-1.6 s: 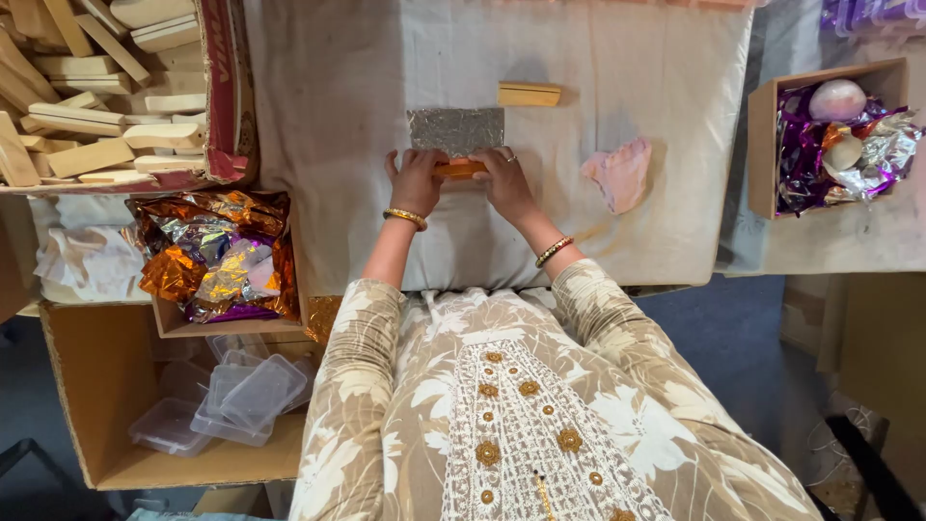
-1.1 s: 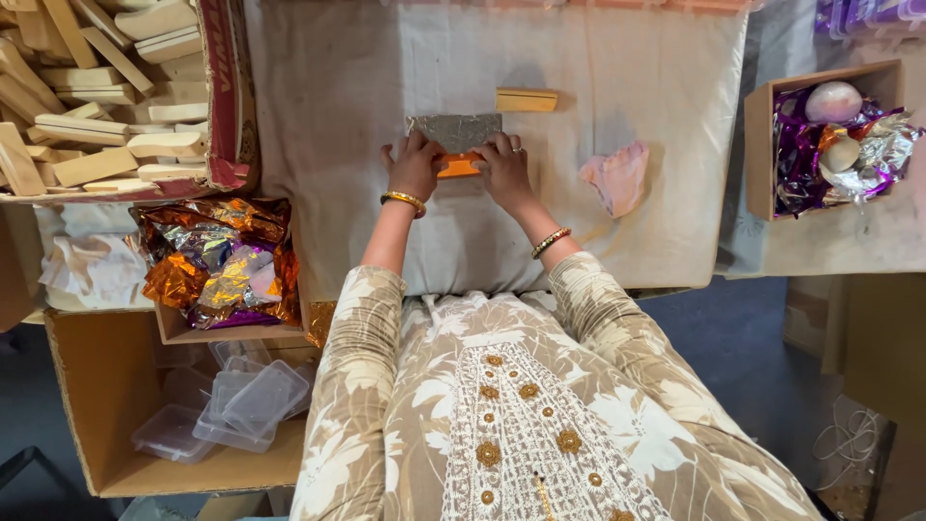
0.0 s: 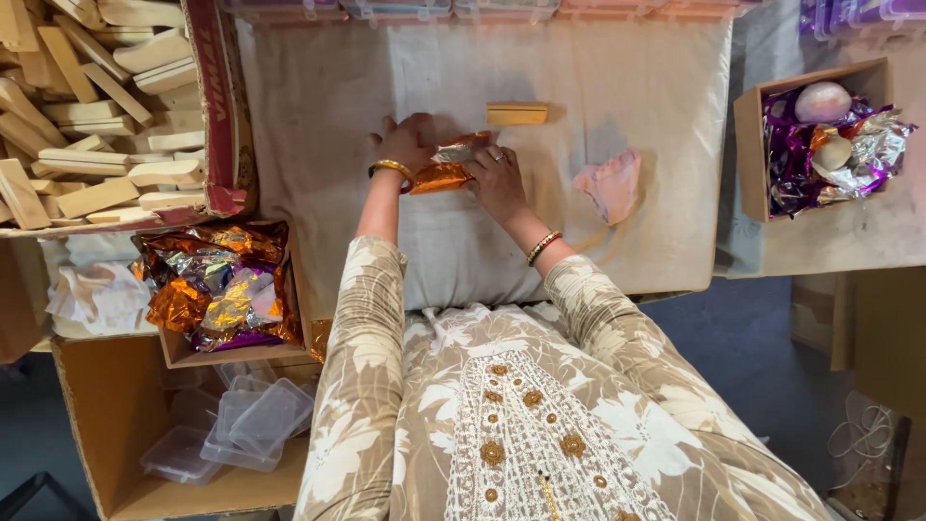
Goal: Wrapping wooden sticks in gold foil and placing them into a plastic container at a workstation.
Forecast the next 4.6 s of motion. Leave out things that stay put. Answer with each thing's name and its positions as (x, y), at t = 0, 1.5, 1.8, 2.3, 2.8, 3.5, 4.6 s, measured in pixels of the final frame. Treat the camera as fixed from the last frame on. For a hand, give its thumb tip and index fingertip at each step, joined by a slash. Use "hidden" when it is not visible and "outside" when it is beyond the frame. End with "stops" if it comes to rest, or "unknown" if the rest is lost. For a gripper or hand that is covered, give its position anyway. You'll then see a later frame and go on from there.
orange foil-wrapped stick bundle: (446, 168) (455, 174) (455, 173) (455, 172) (451, 161) (433, 119) (425, 118)
left hand: (431, 151)/(431, 122) (442, 186)/(442, 181) (438, 189)/(443, 174) (433, 188)/(440, 170) (430, 170)/(432, 157) (410, 112)/(413, 104) (392, 142)/(375, 127)
right hand: (463, 187)/(461, 164) (474, 196)/(473, 173) (475, 186)/(473, 168) (475, 181)/(472, 164) (474, 170)/(471, 151) (457, 119)/(453, 106) (542, 139)/(545, 112)

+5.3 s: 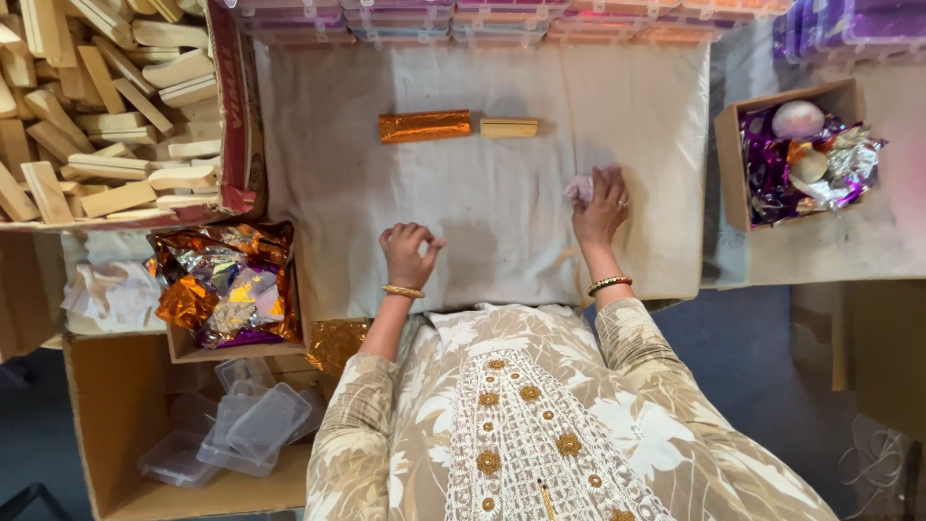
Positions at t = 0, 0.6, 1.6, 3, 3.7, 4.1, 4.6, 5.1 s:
small stack of wooden sticks: (509, 127) (509, 127) (517, 138) (470, 129) stops
pink cloth: (584, 188) (610, 184) stops
handful of rounded wooden sticks: hidden hidden hidden hidden (180, 139) (178, 154) (127, 116) hidden
left hand: (443, 240)/(432, 243) (517, 287)/(506, 289) (511, 315)/(503, 316) (167, 154)/(174, 130) (179, 158)/(173, 140) (214, 177)/(207, 167) (160, 135)/(129, 125) (184, 166)/(164, 135)
right hand: (576, 199)/(596, 168) (555, 167)/(559, 131) (536, 148)/(528, 115) (483, 253)/(469, 194) (479, 252)/(465, 192) (482, 254)/(467, 195) (479, 249)/(465, 191) (474, 249)/(462, 191)

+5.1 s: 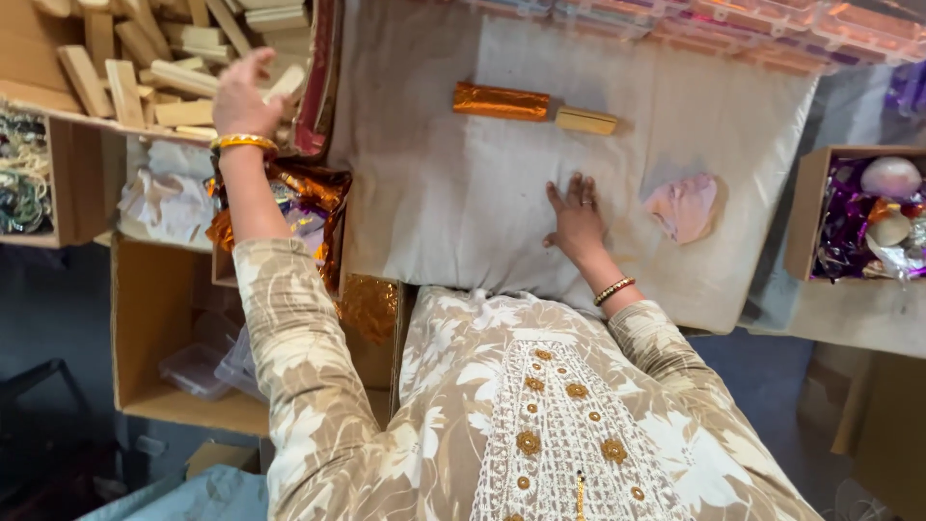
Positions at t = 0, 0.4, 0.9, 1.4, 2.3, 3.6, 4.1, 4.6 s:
small stack of wooden sticks: (586, 122) (586, 122) (586, 122) (586, 122) (612, 139) (580, 196) hidden hidden
orange and silver foil sheet: hidden hidden (255, 208) (511, 178) (532, 179) (576, 166) (574, 173) (571, 177)
left hand: (285, 94)/(272, 57) (284, 176)/(288, 182) (303, 179)/(307, 188) (525, 240)/(538, 230) (545, 245)/(562, 219) (557, 205)/(561, 200) (551, 185)/(551, 176) (547, 180)/(541, 176)
right hand: (545, 244)/(549, 183) (541, 240)/(547, 179) (546, 240)/(550, 178) (576, 213)/(583, 181) (623, 162)/(625, 121) (575, 213)/(579, 181) (594, 192)/(593, 182) (600, 193)/(598, 180)

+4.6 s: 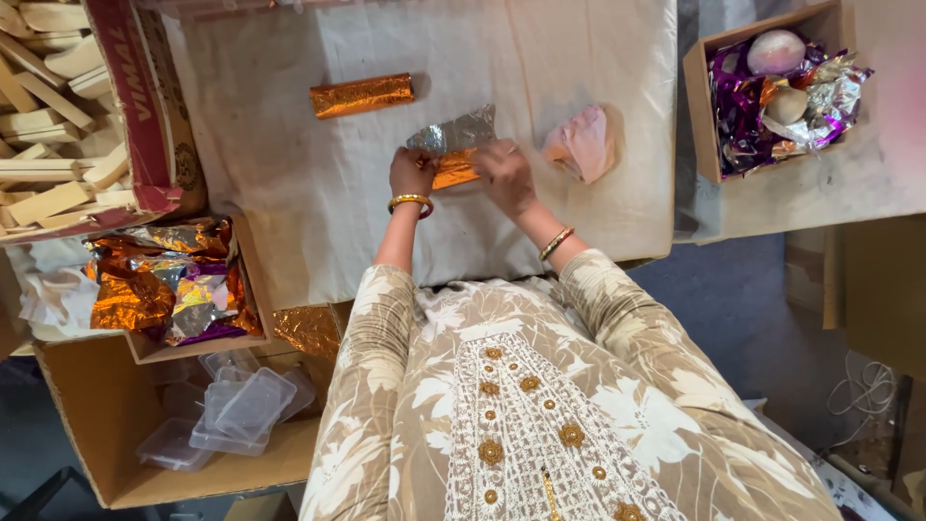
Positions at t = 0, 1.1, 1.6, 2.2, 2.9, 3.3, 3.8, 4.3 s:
orange and silver foil sheet: (454, 152) (468, 154) (468, 173) stops
left hand: (438, 160)/(431, 158) (450, 187)/(454, 162) (447, 175)/(450, 162) (448, 178)/(452, 162) (450, 179)/(460, 173) stops
right hand: (481, 163)/(473, 150) (478, 181)/(470, 163) (480, 175)/(472, 160) (477, 173)/(468, 162) (487, 177)/(474, 165) stops

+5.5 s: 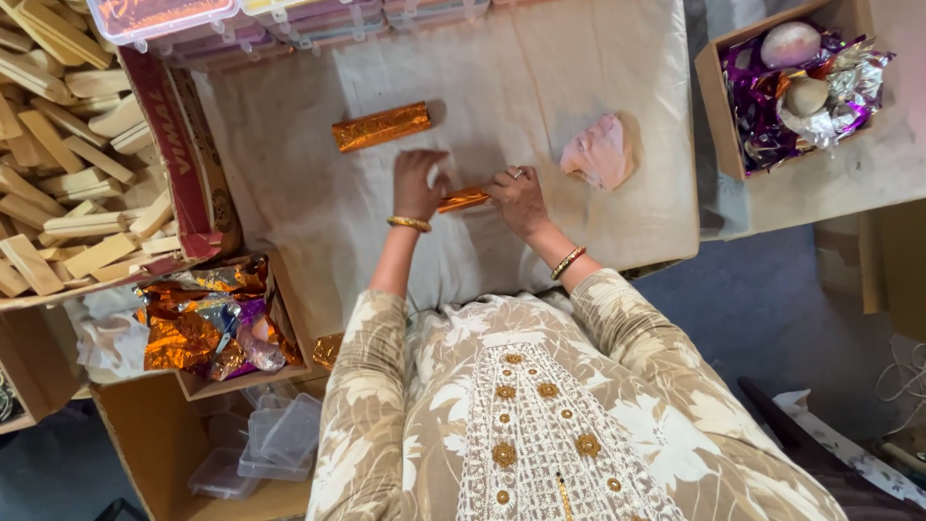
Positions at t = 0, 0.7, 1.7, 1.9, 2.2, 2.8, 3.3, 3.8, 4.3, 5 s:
orange and silver foil sheet: (464, 198) (422, 175) (430, 162) stops
clear plastic container: (292, 430) (292, 430) (292, 430) (292, 430) (292, 430) (292, 430) (292, 430) (292, 430) (292, 430) (311, 421)
left hand: (444, 176)/(445, 155) (407, 175)/(402, 166) (400, 158)/(391, 161) (383, 166)/(372, 164) (393, 246)/(369, 235) (397, 278)/(363, 267) (431, 277)/(399, 261) (415, 342)/(412, 345) (339, 373)/(339, 377) (308, 416)/(309, 418)
right hand: (488, 199)/(483, 189) (436, 165)/(431, 156) (473, 174)/(469, 162) (518, 188)/(513, 170) (693, 200)/(723, 198) (732, 222)/(727, 231) (645, 189)/(659, 179) (536, 224)/(525, 197) (524, 236)/(518, 195) (526, 250)/(519, 192)

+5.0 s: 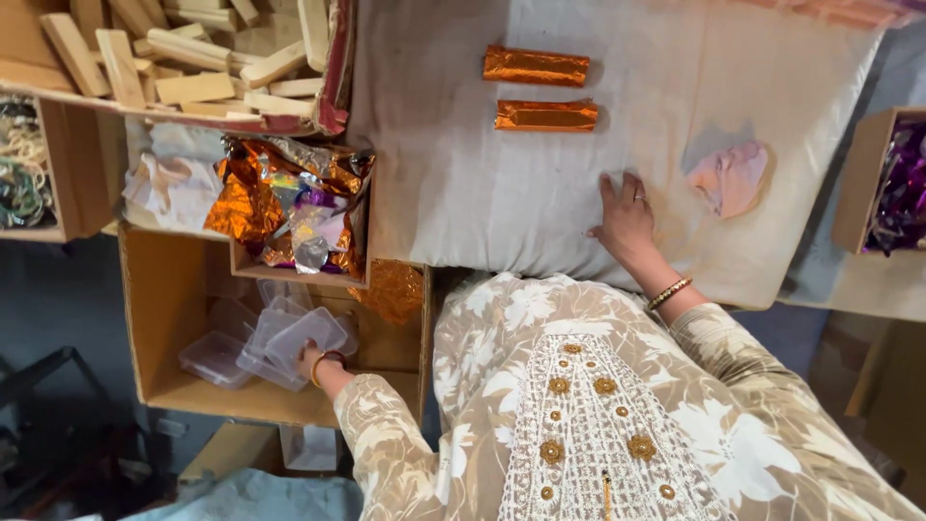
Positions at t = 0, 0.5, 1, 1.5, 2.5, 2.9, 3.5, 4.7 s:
pink cloth: (728, 177) (728, 177) (728, 177) (728, 177) (798, 190) (807, 169) (732, 172) (782, 194)
clear plastic container: (305, 339) (317, 353) (329, 362) (327, 369) (685, 141) (687, 163) (726, 179) (712, 176)
left hand: (304, 332)/(303, 335) (303, 340)/(255, 326) (336, 379)/(318, 339) (319, 359)/(306, 346) (637, 202)/(671, 147) (639, 211)/(647, 124) (659, 223)/(663, 137) (661, 218)/(668, 143)
right hand: (587, 236)/(604, 176) (592, 241)/(608, 179) (595, 240)/(608, 183) (603, 227)/(607, 188) (737, 209)/(751, 183) (734, 182)/(758, 164) (674, 187)/(680, 154) (714, 212)/(722, 183)

